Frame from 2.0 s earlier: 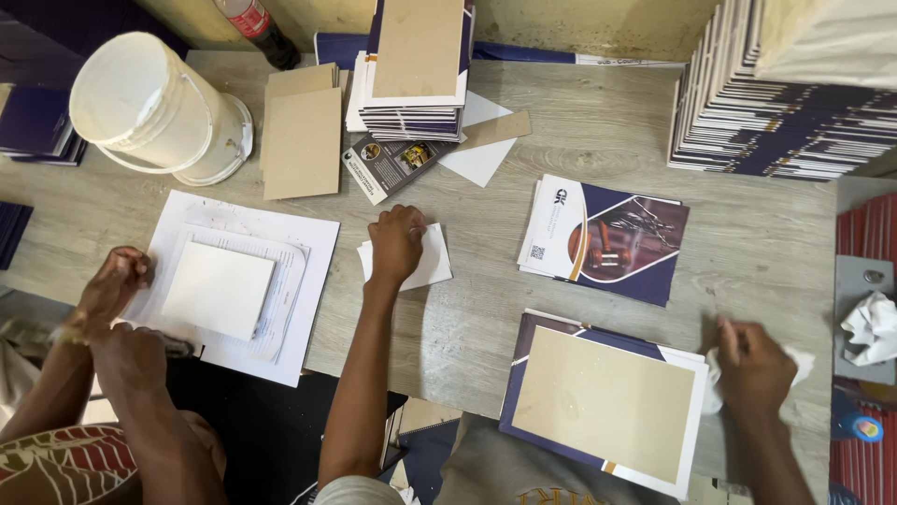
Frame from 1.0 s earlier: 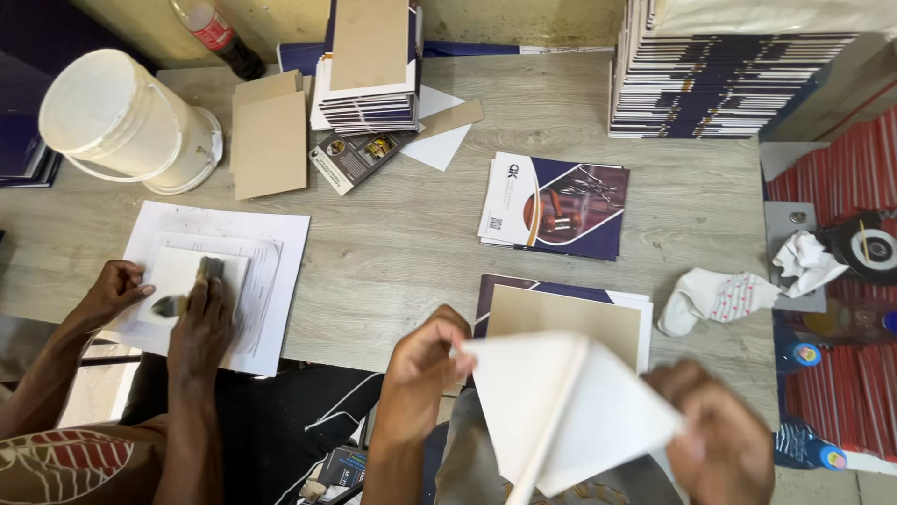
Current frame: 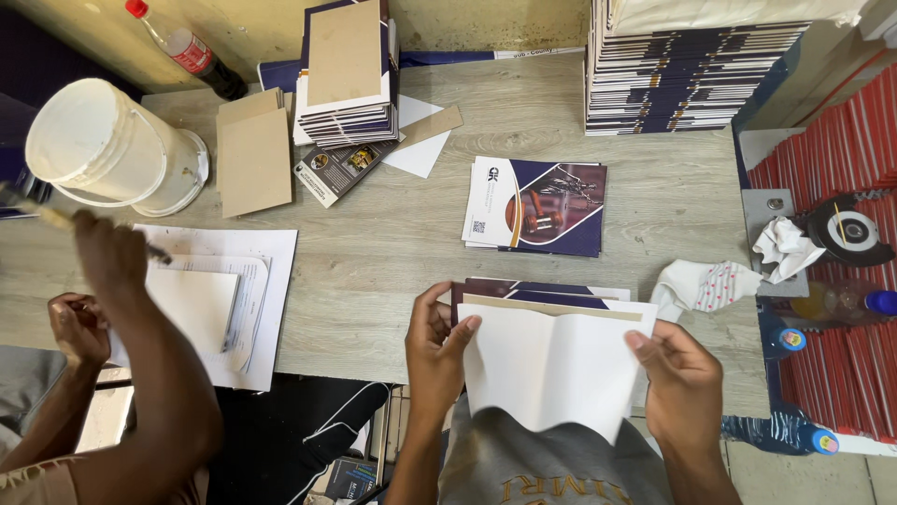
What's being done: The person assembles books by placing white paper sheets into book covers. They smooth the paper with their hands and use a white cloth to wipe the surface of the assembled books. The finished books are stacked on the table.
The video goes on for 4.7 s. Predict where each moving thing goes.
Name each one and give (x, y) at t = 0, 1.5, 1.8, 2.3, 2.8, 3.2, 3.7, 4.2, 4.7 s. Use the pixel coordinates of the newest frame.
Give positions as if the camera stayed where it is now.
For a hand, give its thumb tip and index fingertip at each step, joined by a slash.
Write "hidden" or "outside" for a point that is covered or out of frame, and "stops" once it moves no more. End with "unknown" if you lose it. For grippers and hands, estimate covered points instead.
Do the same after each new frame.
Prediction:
white paper sheet: (554, 368) (554, 385) (557, 385) (558, 388) (571, 392) (534, 337) (550, 325) stops
purple and white book cover: (549, 306) (555, 377) (560, 378) (557, 381) (568, 387) (533, 343) (547, 325) stops
white wiping cloth: (704, 286) (704, 286) (704, 286) (704, 286) (704, 286) (704, 286) (704, 286) (704, 286) (653, 329)
left hand: (476, 316)/(455, 291) (447, 332)/(441, 374) (447, 334)/(441, 377) (452, 342)/(448, 380) (466, 338)/(478, 335) (421, 297)/(434, 294) (590, 348)/(556, 293) (480, 346)/(446, 305) (636, 422)/(582, 322)
right hand: (631, 336)/(636, 324) (660, 339)/(657, 367) (661, 336)/(655, 364) (663, 334)/(656, 359) (675, 319)/(658, 343) (623, 368)/(640, 401) (619, 365)/(643, 374) (629, 368)/(650, 387) (642, 321)/(655, 310)

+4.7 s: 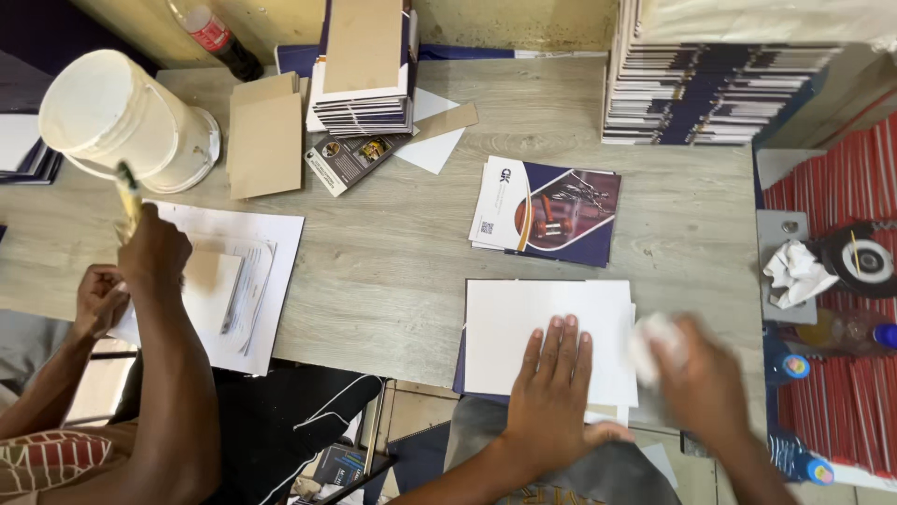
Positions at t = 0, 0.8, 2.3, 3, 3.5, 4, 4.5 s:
white paper sheet: (548, 337) (557, 324) (548, 342) (554, 230) (548, 231) (550, 220) (552, 213)
purple and white book cover: (548, 337) (557, 324) (548, 342) (554, 230) (548, 231) (550, 220) (552, 210)
white wiping cloth: (656, 345) (481, 373) (646, 395) (635, 290) stops
left hand: (633, 439)/(586, 332) (613, 425)/(627, 376) (494, 297)/(477, 278) (484, 169)/(483, 160) (512, 178)/(488, 183) (499, 180)/(500, 160) (489, 207)/(481, 192)
right hand: (645, 336)/(659, 326) (452, 365)/(457, 360) (658, 377)/(663, 405) (609, 222)/(636, 199) (605, 236)/(613, 220) (605, 219)/(629, 184) (595, 220)/(615, 200)

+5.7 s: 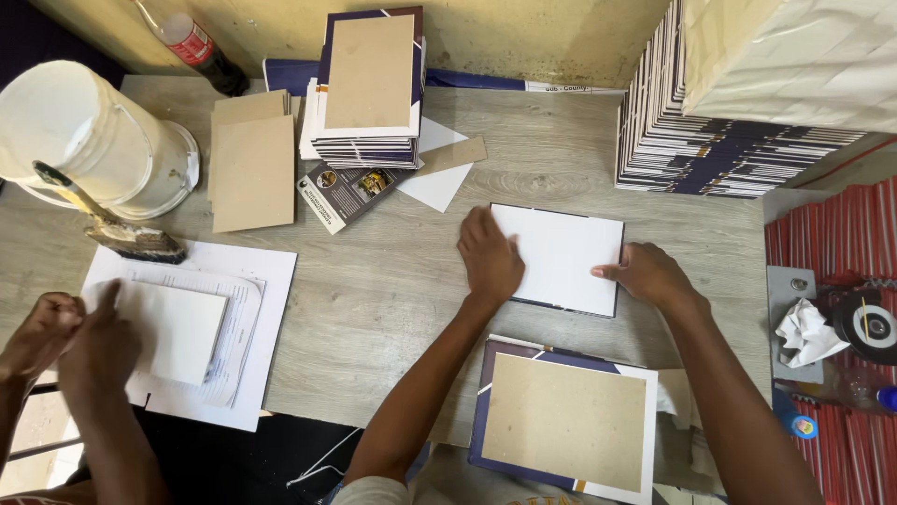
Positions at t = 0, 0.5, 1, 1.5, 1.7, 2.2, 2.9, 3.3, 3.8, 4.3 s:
white paper sheet: (157, 325) (157, 325) (157, 325) (394, 290) (391, 294) (500, 481) (574, 442) (577, 444) (601, 467) (595, 480)
purple and white book cover: (563, 418) (563, 418) (563, 418) (563, 418) (563, 418) (563, 418) (563, 418) (563, 418) (586, 433) (583, 446)
left hand: (514, 236)/(489, 212) (558, 254)/(547, 220) (548, 260)/(535, 219) (418, 280)/(420, 258) (403, 273)/(413, 271) (492, 439)/(505, 459) (490, 370)/(479, 348) (515, 386)/(481, 343) (512, 403)/(490, 356) (500, 413)/(492, 376)
right hand: (601, 268)/(623, 275) (603, 283)/(626, 260) (603, 275)/(613, 246) (711, 327)/(688, 321) (734, 356)/(708, 358) (527, 464)/(531, 439) (639, 400)/(652, 399) (634, 416)/(657, 382) (680, 416)/(695, 408) (686, 422)/(677, 405)

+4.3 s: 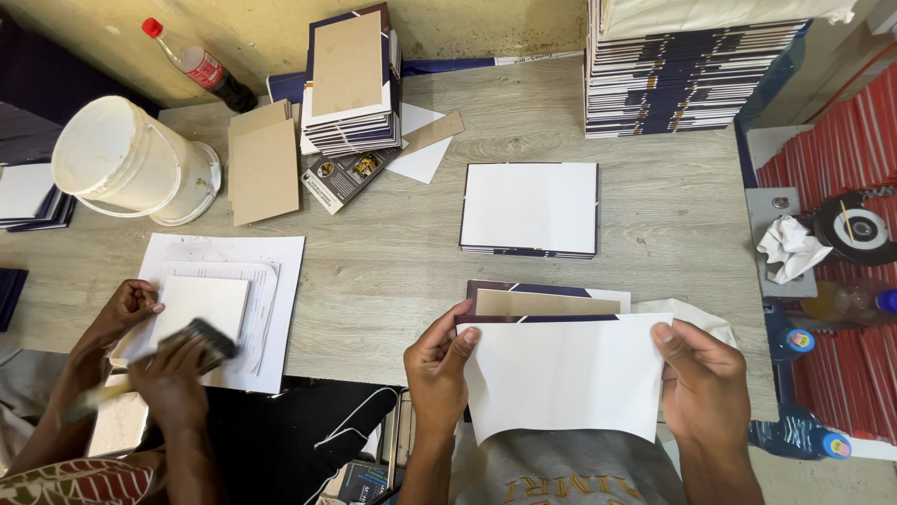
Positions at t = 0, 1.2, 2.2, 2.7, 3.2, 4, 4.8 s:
white paper sheet: (561, 376) (571, 388) (567, 334) (561, 338) (579, 316) (526, 336) (501, 341)
purple and white book cover: (561, 362) (571, 374) (567, 334) (561, 340) (579, 316) (528, 339) (520, 345)
white wiping cloth: (692, 320) (692, 320) (692, 320) (692, 320) (683, 325) (610, 298) (450, 280)
left hand: (473, 330)/(467, 302) (482, 346)/(477, 324) (486, 346)/(477, 367) (641, 369)/(608, 302) (597, 363)/(536, 299) (629, 429)/(588, 352) (612, 420)/(590, 382)
right hand: (658, 329)/(652, 319) (675, 334)/(661, 341) (658, 376)/(650, 399) (644, 382)/(659, 413) (676, 342)/(681, 322) (598, 320)/(622, 347) (445, 308)/(475, 326)

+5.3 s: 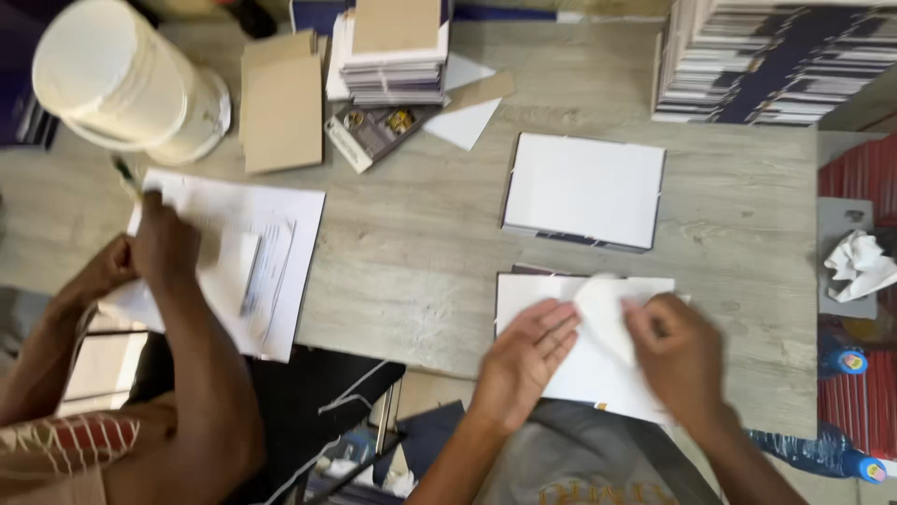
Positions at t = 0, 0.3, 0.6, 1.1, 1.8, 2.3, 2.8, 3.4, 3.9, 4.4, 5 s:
white paper sheet: (586, 351) (596, 329) (587, 335) (581, 324) (585, 333) (581, 326) (618, 153) hidden hidden hidden hidden
purple and white book cover: (586, 351) (598, 328) (589, 334) (583, 323) (587, 332) (582, 325) (621, 143) (595, 180) (616, 182) (596, 180) (579, 173)
small stack of printed book covers: (584, 195) (584, 195) (584, 195) (584, 195) (584, 195) (584, 195) (584, 195) (594, 186) (617, 176) (599, 168) (589, 161)
white wiping cloth: (605, 316) (542, 376) (493, 388) (601, 353) (677, 386) (737, 294) (723, 304) stops
left hand: (548, 330)/(566, 319) (527, 279)/(498, 242) (525, 273)/(514, 255) (526, 265)/(514, 250) (519, 270)/(510, 248) (486, 273)/(493, 274) (503, 136)/(509, 131) (548, 153)/(526, 163) (550, 155)/(550, 132) (535, 177)/(523, 156) (538, 174)/(528, 151)
right hand: (625, 305)/(649, 341) (509, 403)/(531, 415) (486, 408)/(505, 418) (571, 366)/(591, 379) (696, 385)/(700, 379) (766, 296)/(761, 271) (816, 169)/(735, 177) (641, 189)/(668, 184) (661, 193)/(681, 172) (647, 198)/(672, 179) (587, 174)/(611, 156)

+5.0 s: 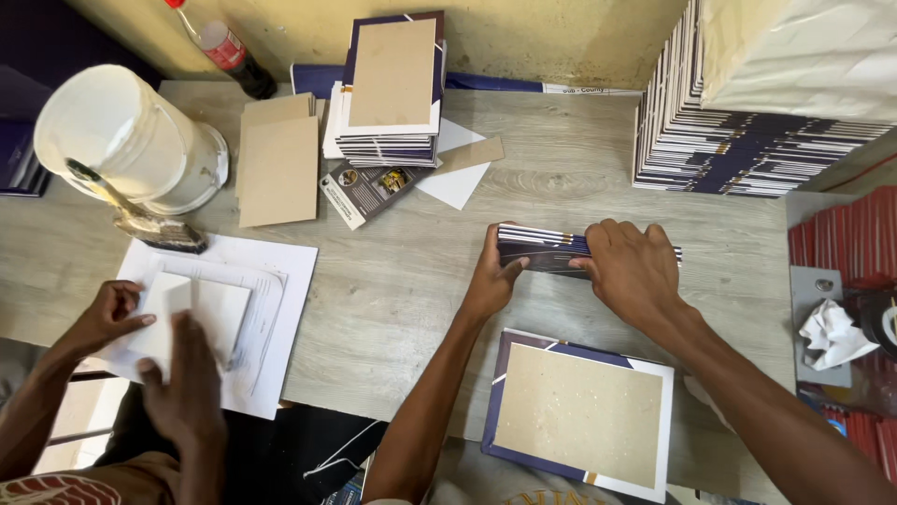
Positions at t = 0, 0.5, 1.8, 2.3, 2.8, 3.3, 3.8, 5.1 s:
white paper sheet: (189, 316) (189, 316) (189, 316) (189, 316) (189, 316) (189, 316) (417, 314) (598, 457)
purple and white book cover: (568, 261) (583, 278) (573, 261) (593, 262) (583, 260) stops
small stack of printed book covers: (577, 250) (593, 272) (580, 252) (594, 254) (583, 260) stops
white wiping cloth: (704, 398) (704, 398) (704, 398) (704, 398) (704, 398) (704, 398) (730, 396) (759, 411)
left hand: (529, 258)/(519, 236) (544, 273)/(528, 263) (541, 258)/(527, 252) (544, 241)/(533, 236) (546, 235)/(514, 226) (468, 258)/(472, 247) (443, 283)/(444, 286) (510, 364)/(497, 354)
right hand: (576, 262)/(597, 243) (585, 285)/(609, 273) (590, 265)/(597, 247) (643, 256)/(654, 249) (626, 251)/(659, 287) (694, 266)/(691, 277) (764, 368)/(752, 402) (665, 401)/(675, 398)

